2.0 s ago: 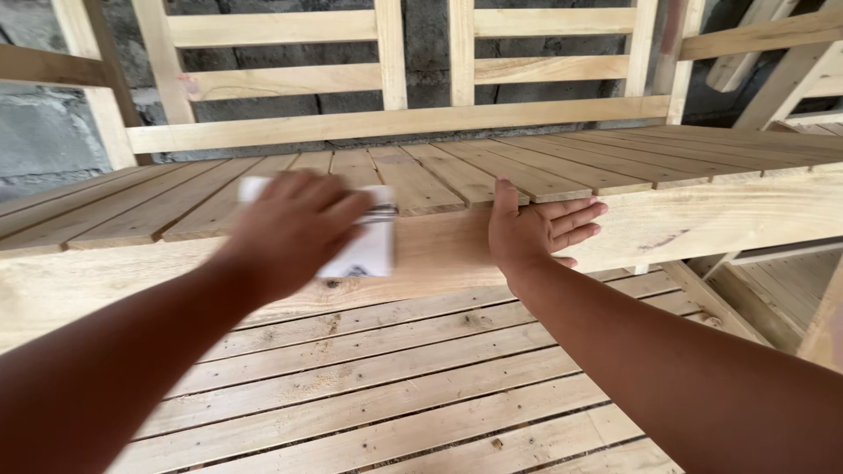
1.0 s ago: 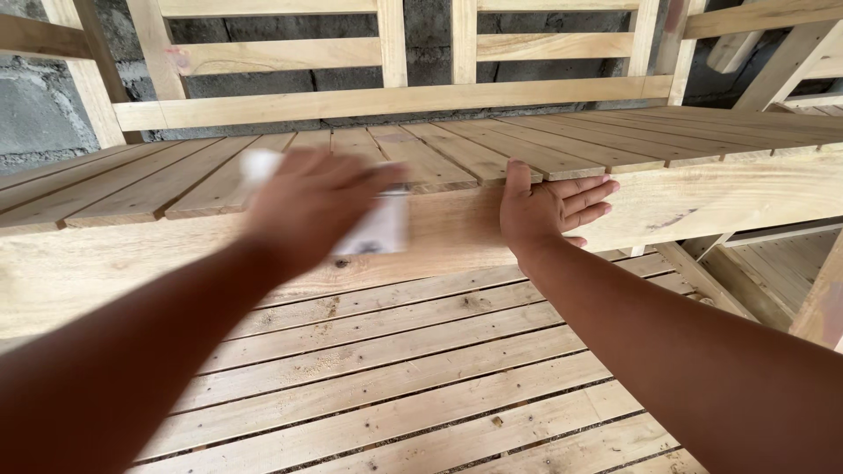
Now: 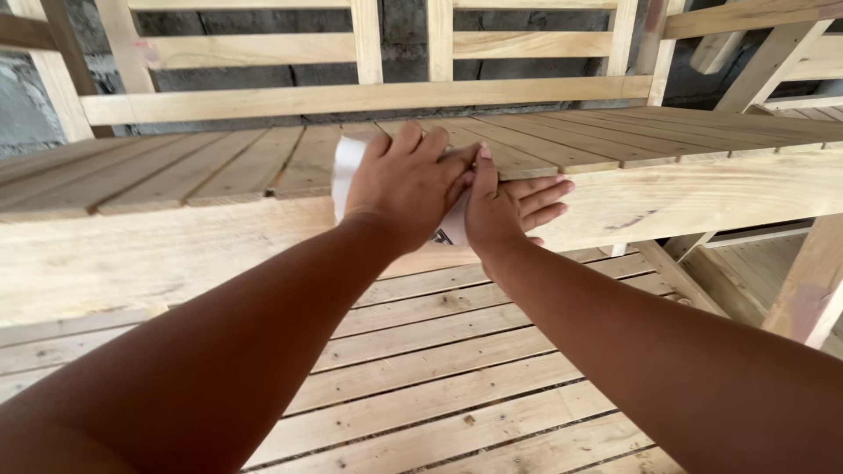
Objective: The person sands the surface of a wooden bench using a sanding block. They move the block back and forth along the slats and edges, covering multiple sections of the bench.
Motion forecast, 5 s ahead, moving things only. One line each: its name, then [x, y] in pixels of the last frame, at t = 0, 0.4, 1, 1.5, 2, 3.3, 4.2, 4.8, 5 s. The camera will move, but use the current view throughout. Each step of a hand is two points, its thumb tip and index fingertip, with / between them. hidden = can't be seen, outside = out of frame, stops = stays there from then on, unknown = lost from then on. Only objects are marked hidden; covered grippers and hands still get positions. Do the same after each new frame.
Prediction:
white-backed folded sandpaper: [399, 192] [351, 199] [127, 220] outside outside outside outside outside outside
left hand: [462, 185]/[467, 151] [397, 191]/[421, 153] [165, 212]/[197, 164] outside [4, 231]/[43, 174] outside outside outside outside
right hand: [484, 148]/[561, 179] [486, 150]/[562, 180] [384, 155]/[465, 192] [340, 173]/[417, 199] [341, 168]/[417, 194] [339, 166]/[418, 195] [342, 168]/[422, 196] [339, 170]/[424, 196] [334, 169]/[421, 196]

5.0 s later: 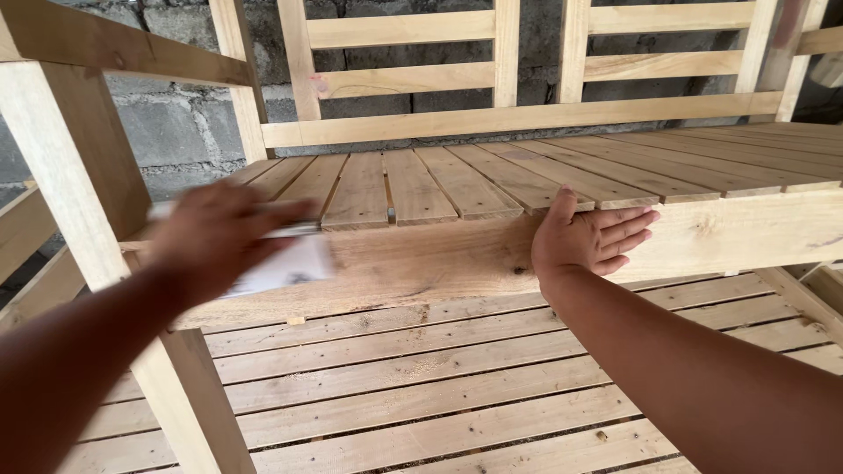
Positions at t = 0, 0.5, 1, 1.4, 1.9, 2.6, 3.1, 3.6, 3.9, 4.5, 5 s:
white-backed folded sandpaper: [245, 248] [410, 230] [216, 249] [207, 238] [156, 291] [85, 297] [147, 287] [159, 276] [203, 276] [171, 271] [219, 286]
left hand: [295, 245]/[316, 205] [448, 230]/[465, 192] [259, 243]/[273, 194] [247, 242]/[250, 178] [178, 261]/[53, 280] [103, 298]/[112, 293] [117, 253]/[123, 262] [163, 238]/[145, 263] [182, 236]/[178, 250] [134, 244]/[145, 244] [149, 253]/[191, 255]
right hand: [568, 187]/[649, 212] [572, 188]/[654, 212] [542, 190]/[634, 206] [343, 270]/[333, 187] [354, 293]/[335, 191] [357, 288]/[335, 185] [336, 246]/[348, 211] [333, 249]/[348, 210] [331, 248]/[344, 208] stops

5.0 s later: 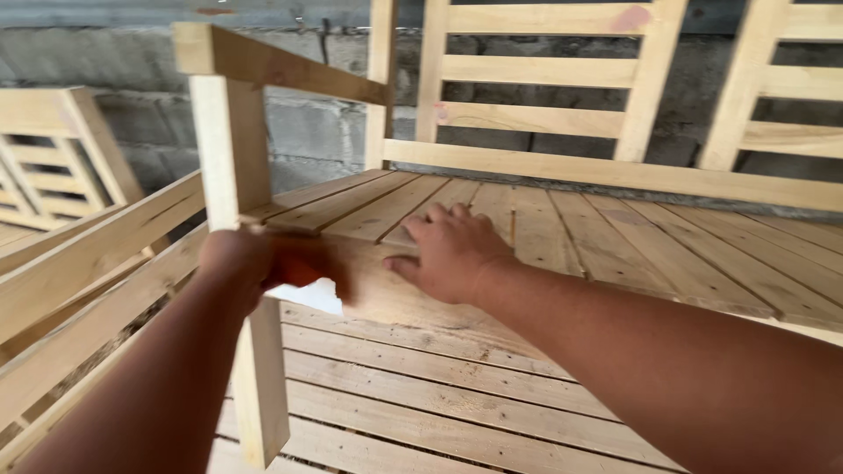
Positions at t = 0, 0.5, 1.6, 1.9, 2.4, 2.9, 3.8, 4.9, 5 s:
white-backed folded sandpaper: [298, 274] [285, 258] [333, 265] [354, 272] [388, 294] [287, 261] [347, 295] [339, 292] [291, 284]
left hand: [255, 233]/[285, 243] [253, 237]/[256, 233] [292, 237]/[298, 238] [321, 243]/[315, 257] [389, 282]/[374, 279] [326, 254]/[293, 230] [378, 261]/[336, 241] [371, 270]/[341, 242] [315, 255]/[277, 238]
right hand: [387, 267]/[412, 229] [385, 263]/[412, 227] [398, 262]/[411, 222] [382, 240]/[408, 220] [388, 230]/[412, 217] [385, 236]/[412, 215] stops

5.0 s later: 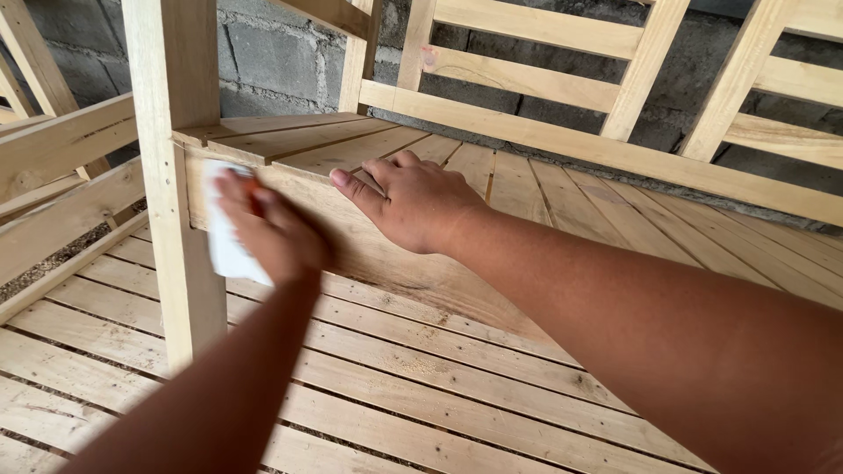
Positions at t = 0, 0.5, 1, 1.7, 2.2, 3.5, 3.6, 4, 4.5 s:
white-backed folded sandpaper: [237, 224] [272, 229] [282, 225] [227, 210] [233, 211] [231, 204] [300, 224] [226, 207] [375, 242]
left hand: [267, 194]/[225, 170] [310, 213]/[270, 177] [320, 217]/[280, 188] [259, 171]/[215, 158] [251, 177]/[216, 163] [257, 161]/[214, 162] [342, 197]/[298, 175] [246, 166]/[198, 167] [417, 252]/[379, 219]
right hand: [337, 182]/[373, 162] [337, 181]/[371, 164] [340, 185]/[373, 163] [345, 183]/[377, 161] [352, 188]/[384, 162] [428, 198]/[428, 180] [424, 198]/[427, 185] stops

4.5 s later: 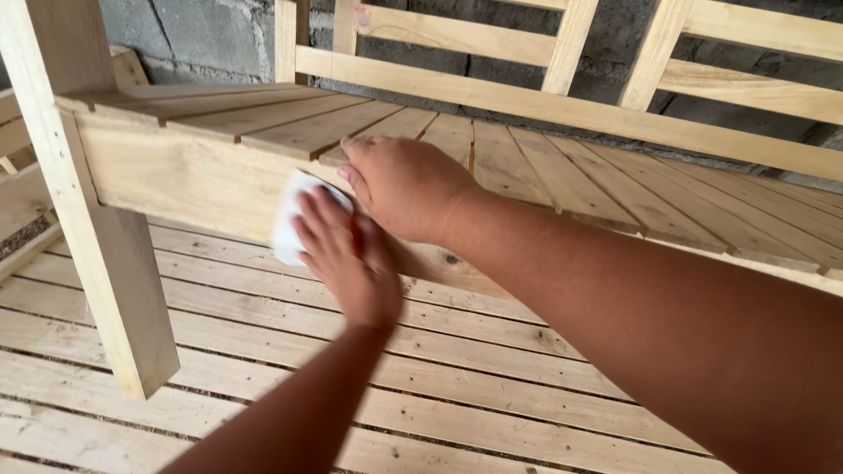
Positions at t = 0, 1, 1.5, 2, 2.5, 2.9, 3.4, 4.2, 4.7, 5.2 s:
white-backed folded sandpaper: [311, 220] [148, 196] [167, 199] [198, 193] [451, 261] [273, 204] [462, 240] [117, 163] [275, 212] [426, 243]
left hand: [357, 227]/[314, 195] [167, 152]/[120, 152] [194, 153]/[143, 152] [231, 144]/[178, 133] [512, 251]/[474, 206] [293, 163]/[244, 165] [510, 238]/[458, 212] [149, 147]/[94, 134] [328, 170]/[263, 150] [493, 234]/[439, 200]
right hand: [342, 168]/[353, 156] [340, 169]/[351, 168] [344, 172]/[347, 159] [420, 185]/[414, 163] [537, 206]/[503, 166] [544, 211]/[521, 158] [534, 214]/[518, 156] [425, 169]/[440, 180] [423, 179]/[433, 167] [541, 209]/[535, 187]

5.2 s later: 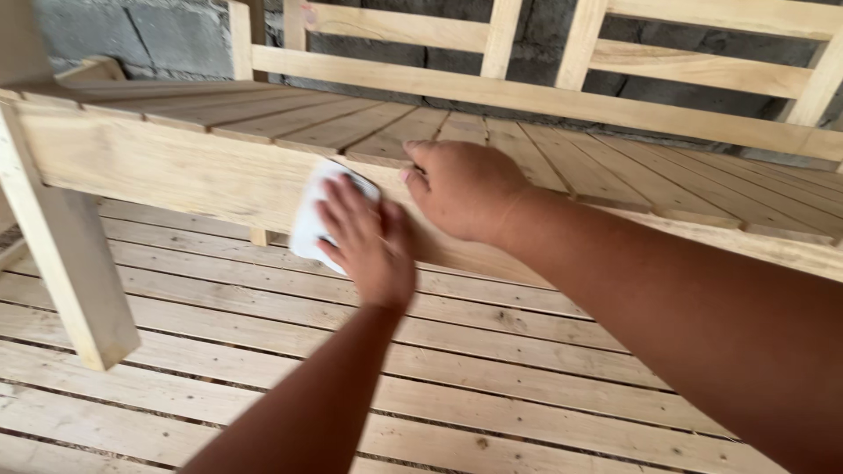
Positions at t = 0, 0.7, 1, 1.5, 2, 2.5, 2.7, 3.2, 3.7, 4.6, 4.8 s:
white-backed folded sandpaper: [329, 217] [387, 240] [322, 218] [431, 252] [277, 208] [429, 236] [335, 222] [342, 223] [297, 207] [257, 201] [280, 207]
left hand: [393, 206]/[340, 177] [450, 240]/[404, 197] [357, 168]/[301, 161] [474, 224]/[421, 201] [300, 173]/[253, 173] [473, 210]/[412, 194] [364, 177]/[309, 170] [376, 182]/[322, 171] [331, 161]/[275, 150] [269, 164]/[224, 170] [302, 156]/[256, 164]
right hand: [406, 173]/[414, 157] [453, 180]/[451, 163] [478, 185]/[470, 166] [501, 186]/[491, 164] [509, 186]/[498, 166] [508, 186]/[497, 166] [510, 187]/[500, 167] [510, 187]/[497, 169] [511, 189]/[498, 170] [513, 187]/[500, 167] [515, 184]/[503, 164]

